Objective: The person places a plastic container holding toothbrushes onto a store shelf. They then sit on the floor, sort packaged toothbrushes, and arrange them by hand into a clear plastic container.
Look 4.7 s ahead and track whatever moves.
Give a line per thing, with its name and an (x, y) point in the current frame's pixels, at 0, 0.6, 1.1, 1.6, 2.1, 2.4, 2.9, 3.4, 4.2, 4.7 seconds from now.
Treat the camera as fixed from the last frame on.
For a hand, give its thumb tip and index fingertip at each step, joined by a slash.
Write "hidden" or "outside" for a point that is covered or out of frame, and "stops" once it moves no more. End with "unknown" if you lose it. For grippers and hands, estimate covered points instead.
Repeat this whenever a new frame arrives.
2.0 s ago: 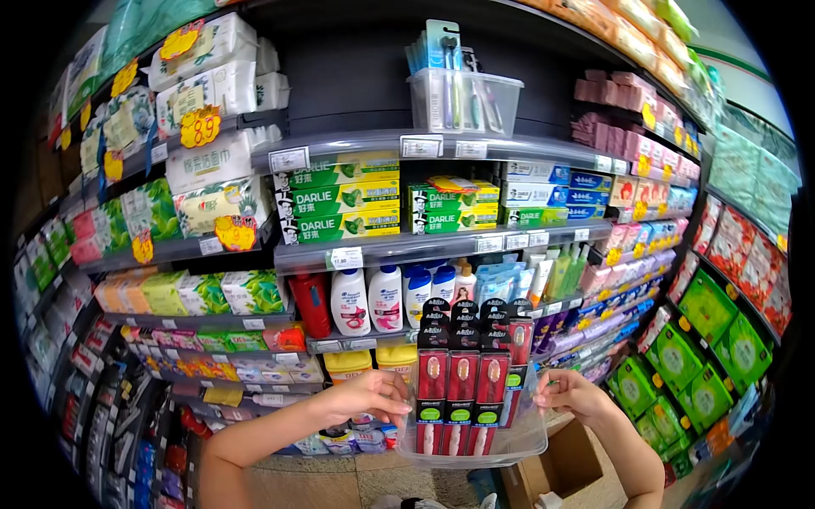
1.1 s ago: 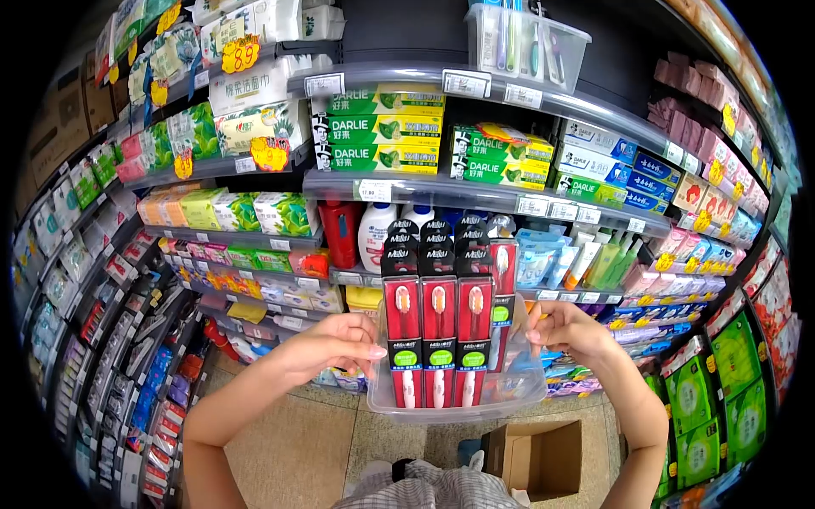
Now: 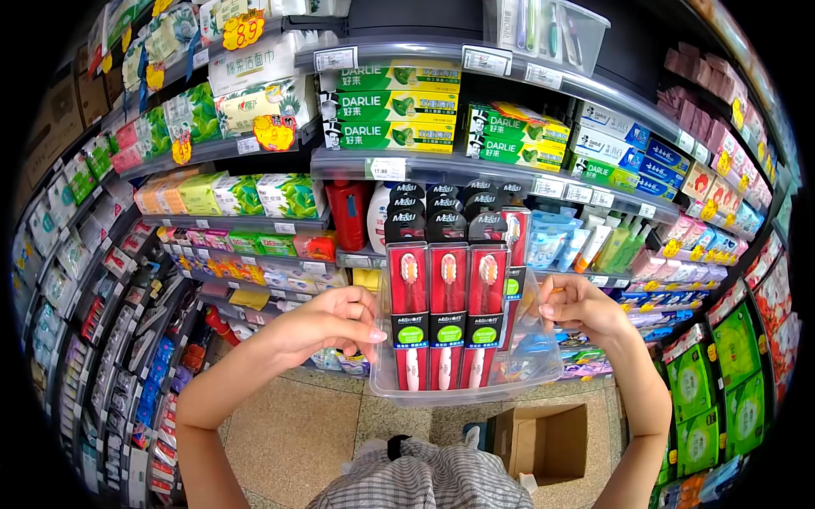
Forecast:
clear plastic bin of red toothbrush packs: (462, 324) (454, 320) (448, 320) (452, 322) (479, 328) (481, 326) (435, 276) (415, 264) (462, 260) (459, 257)
left hand: (379, 336)/(375, 320) (363, 312)/(359, 314) (356, 309)/(356, 312) (359, 313)/(361, 315) (386, 320)/(389, 322) (393, 320)/(396, 323) (353, 267)/(360, 272) (338, 249)/(348, 259) (388, 249)/(394, 259) (384, 247)/(392, 255)
right hand: (540, 311)/(547, 305) (535, 307)/(540, 303) (537, 307)/(542, 302) (540, 306)/(546, 301) (562, 312)/(565, 307) (561, 312)/(565, 305) (520, 274)/(524, 265) (490, 271)/(494, 264) (534, 257)/(530, 258) (532, 252)/(527, 252)

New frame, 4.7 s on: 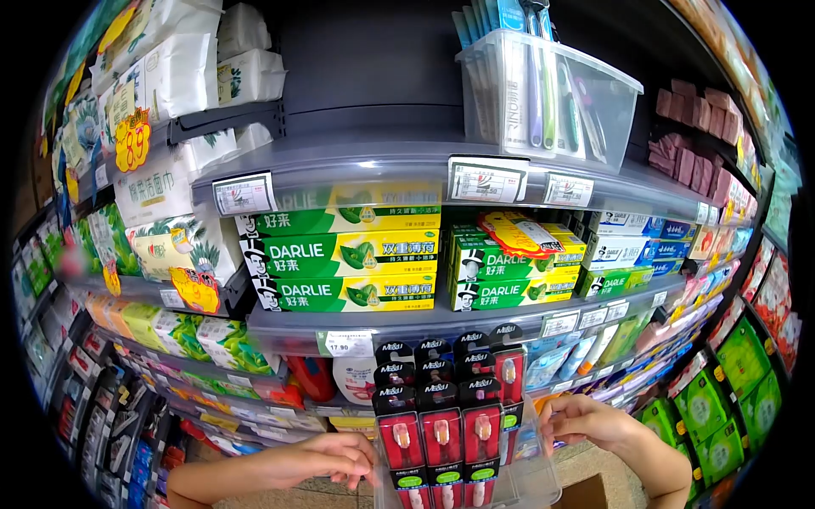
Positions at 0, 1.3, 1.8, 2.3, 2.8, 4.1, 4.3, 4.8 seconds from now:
clear plastic bin of red toothbrush packs: (461, 463) (431, 479) (381, 492) (352, 496) (345, 503) (367, 504) (393, 501) (501, 477)
left hand: (362, 467)/(374, 465) (325, 468)/(336, 468) (272, 430)/(295, 465) (238, 415)/(273, 463) (232, 427)/(264, 472) (259, 477)/(266, 469) (285, 480)/(289, 472) (393, 483)/(394, 476)
right hand: (550, 432)/(543, 431) (536, 448)/(530, 443) (493, 463)/(496, 468) (464, 476)/(470, 483) (463, 479)/(467, 485) (485, 488)/(480, 482) (502, 481)/(504, 476) (591, 441)/(588, 440)

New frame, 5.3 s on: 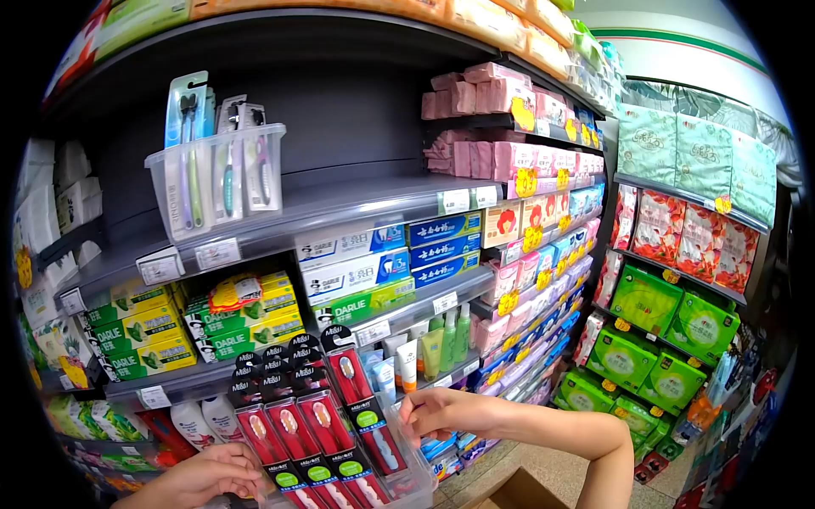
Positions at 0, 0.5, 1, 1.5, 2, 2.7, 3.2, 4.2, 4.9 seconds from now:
clear plastic bin of red toothbrush packs: (331, 463) (388, 440) (401, 449) (382, 465) (302, 480) (126, 458) hidden (92, 212) (95, 210)
left hand: (252, 473)/(252, 466) (306, 463)/(305, 461) (314, 470)/(311, 467) (296, 485)/(290, 481) (207, 483)/(210, 486) unknown
right hand: (409, 429)/(407, 424) (457, 405)/(455, 400) (470, 410)/(466, 406) (457, 414)/(450, 409) (381, 405)/(377, 406) (167, 363)/(180, 370) (68, 145)/(64, 166) (130, 138)/(133, 136) (131, 149)/(140, 151)

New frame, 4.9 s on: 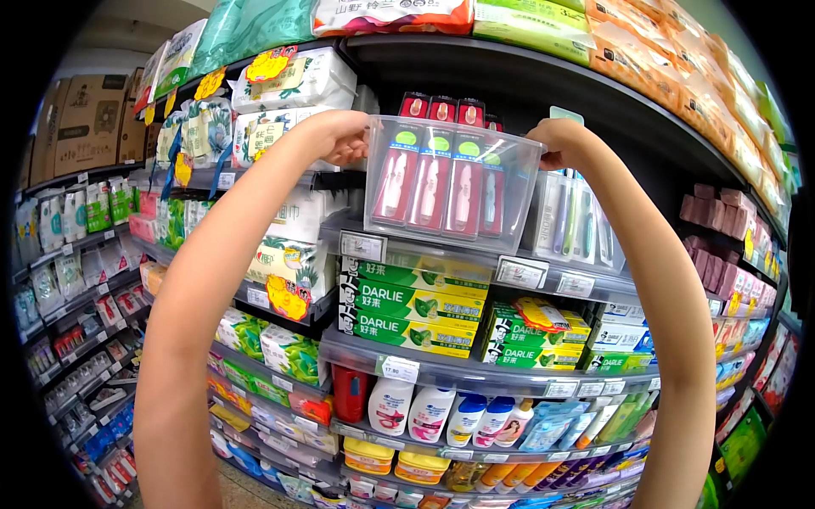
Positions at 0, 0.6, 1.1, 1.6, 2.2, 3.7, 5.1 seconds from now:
clear plastic bin of red toothbrush packs: (446, 178) (452, 182) (453, 183) (459, 175) (464, 182) (486, 195) (542, 207)
clear plastic bin of blue and white toothbrush packs: (576, 219) (576, 219) (576, 219) (576, 219) (576, 219) (586, 220) (629, 230)
left hand: (381, 129)/(373, 145) (432, 205)/(445, 130) (430, 208)/(440, 133) (440, 198)/(448, 121) (440, 198)/(453, 143) (505, 212)/(499, 171) (573, 222)/(565, 182)
right hand: (509, 148)/(522, 156) (519, 147)/(524, 161) (495, 180)/(506, 133) (500, 178)/(527, 142) (493, 188)/(516, 157) (587, 217)/(614, 200) (631, 230)/(652, 214)

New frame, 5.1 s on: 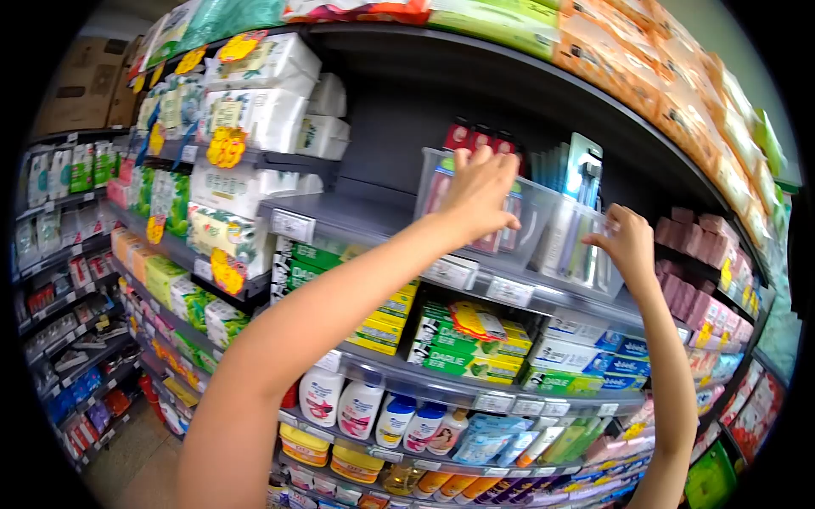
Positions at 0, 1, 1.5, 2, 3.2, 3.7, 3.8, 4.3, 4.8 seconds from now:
clear plastic bin of red toothbrush packs: (481, 204) (497, 209) (495, 210) (495, 210) hidden hidden hidden hidden hidden
clear plastic bin of blue and white toothbrush packs: (586, 242) (602, 251) (602, 250) (604, 250) hidden hidden hidden hidden hidden
left hand: (516, 223)/(509, 180) (520, 230)/(516, 189) (521, 229)/(516, 186) (519, 226)/(516, 180) outside outside outside unknown
right hand: (586, 240)/(613, 226) (595, 244)/(621, 233) (595, 243)/(622, 233) (598, 242)/(622, 228) outside unknown

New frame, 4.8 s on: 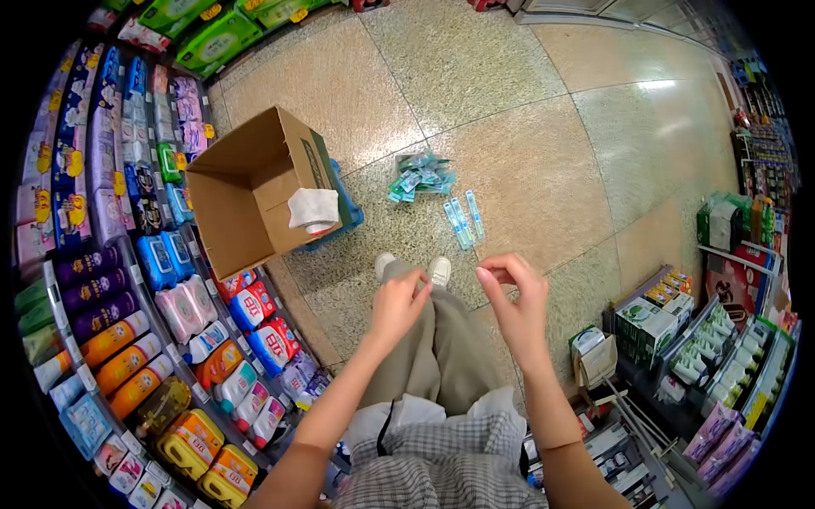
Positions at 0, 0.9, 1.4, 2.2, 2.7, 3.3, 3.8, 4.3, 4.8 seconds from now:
green Darlie pack with blue toothbrush: hidden (418, 161) (418, 161) (418, 161) (418, 177) (399, 178) (398, 176) (391, 172) (394, 178)
left hand: (429, 287)/(422, 285) (389, 184)/(385, 176) (396, 178)/(392, 164) (391, 196)/(384, 183) (416, 183)/(417, 176) (397, 167)/(392, 165) (389, 159)/(385, 156) (390, 159)/(387, 158) (394, 169)/(391, 167)
right hand: (481, 273)/(485, 269) (445, 179)/(447, 175) (437, 171)/(437, 165) (429, 180)/(428, 174) (430, 178)/(426, 173) (418, 183)/(416, 174) (419, 183)/(417, 175) (424, 174)/(425, 166) (418, 170)/(418, 165)

